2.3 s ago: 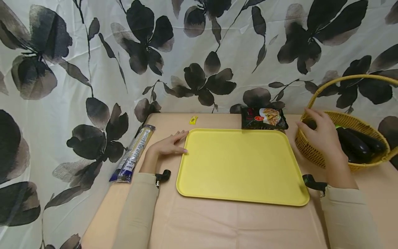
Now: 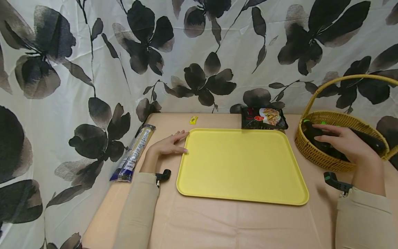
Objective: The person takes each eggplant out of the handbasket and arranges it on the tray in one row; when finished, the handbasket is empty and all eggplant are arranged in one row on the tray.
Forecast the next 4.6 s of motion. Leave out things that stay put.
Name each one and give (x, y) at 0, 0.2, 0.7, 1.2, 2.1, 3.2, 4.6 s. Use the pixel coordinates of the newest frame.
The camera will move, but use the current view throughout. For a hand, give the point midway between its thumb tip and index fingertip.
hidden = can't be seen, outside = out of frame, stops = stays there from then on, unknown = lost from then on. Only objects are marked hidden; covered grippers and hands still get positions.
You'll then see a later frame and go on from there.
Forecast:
dark purple eggplant with green stem: (313, 134) (315, 132) (309, 129) (284, 120) (227, 138) (207, 151) (198, 153)
right hand: (315, 130) (316, 128) (305, 128) (284, 119) (223, 138) (201, 151) (192, 152)

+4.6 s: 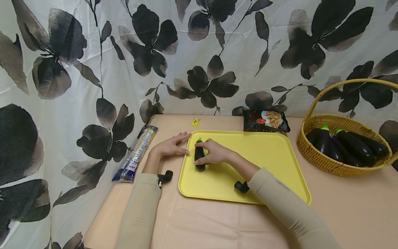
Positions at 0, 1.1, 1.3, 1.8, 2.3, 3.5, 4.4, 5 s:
right hand: (193, 154) (216, 142) (230, 136) (251, 130) (269, 123) (313, 125) (322, 134) (318, 136)

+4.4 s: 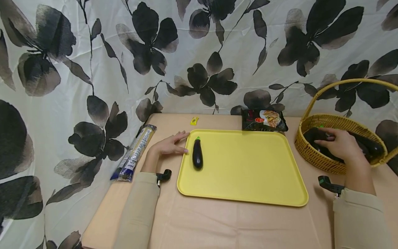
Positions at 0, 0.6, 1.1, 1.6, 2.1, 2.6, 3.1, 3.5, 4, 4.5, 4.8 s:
dark purple eggplant with green stem: (320, 140) (319, 139) (321, 136) (325, 133) (325, 126) (314, 124) (295, 122) (278, 126) (257, 131) (241, 137) (233, 138)
right hand: (320, 134) (316, 135) (317, 133) (326, 124) (325, 115) (313, 116) (294, 115) (277, 120) (254, 129) (237, 136) (229, 138)

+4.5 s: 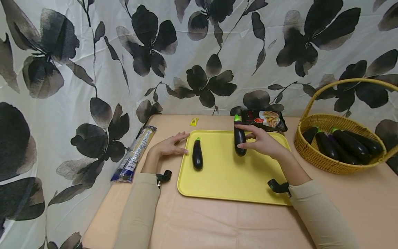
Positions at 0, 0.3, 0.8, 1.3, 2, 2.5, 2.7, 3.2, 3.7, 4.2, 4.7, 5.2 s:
dark purple eggplant with green stem: (240, 137) (233, 138) (222, 146) (216, 152) (209, 154) stops
right hand: (236, 136) (229, 138) (217, 145) (210, 151) (202, 151) (204, 149) (209, 147) (228, 138) (249, 130) (269, 122) (295, 116) (314, 116)

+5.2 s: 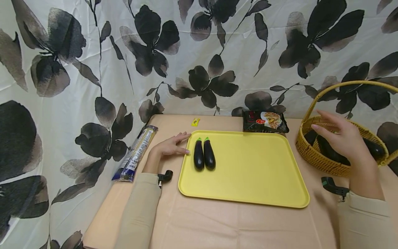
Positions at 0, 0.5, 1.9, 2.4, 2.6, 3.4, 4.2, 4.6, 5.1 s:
dark purple eggplant with green stem: (352, 145) (352, 145) (347, 143) (342, 134) (337, 132) (321, 127) (283, 130) (272, 133) (255, 137)
right hand: (316, 118) (331, 121) (342, 137) (339, 131) (336, 128) (316, 124) (282, 128) (269, 132) (252, 135)

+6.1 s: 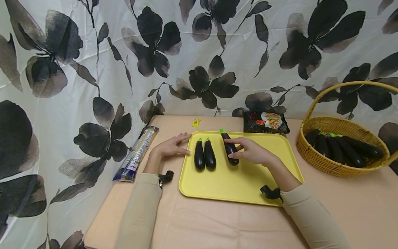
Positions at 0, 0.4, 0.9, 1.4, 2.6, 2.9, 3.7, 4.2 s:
dark purple eggplant with green stem: (229, 148) (225, 154) (222, 157) stops
right hand: (226, 149) (221, 154) (217, 157) (217, 156) (247, 132) (259, 128) (299, 124) (318, 128)

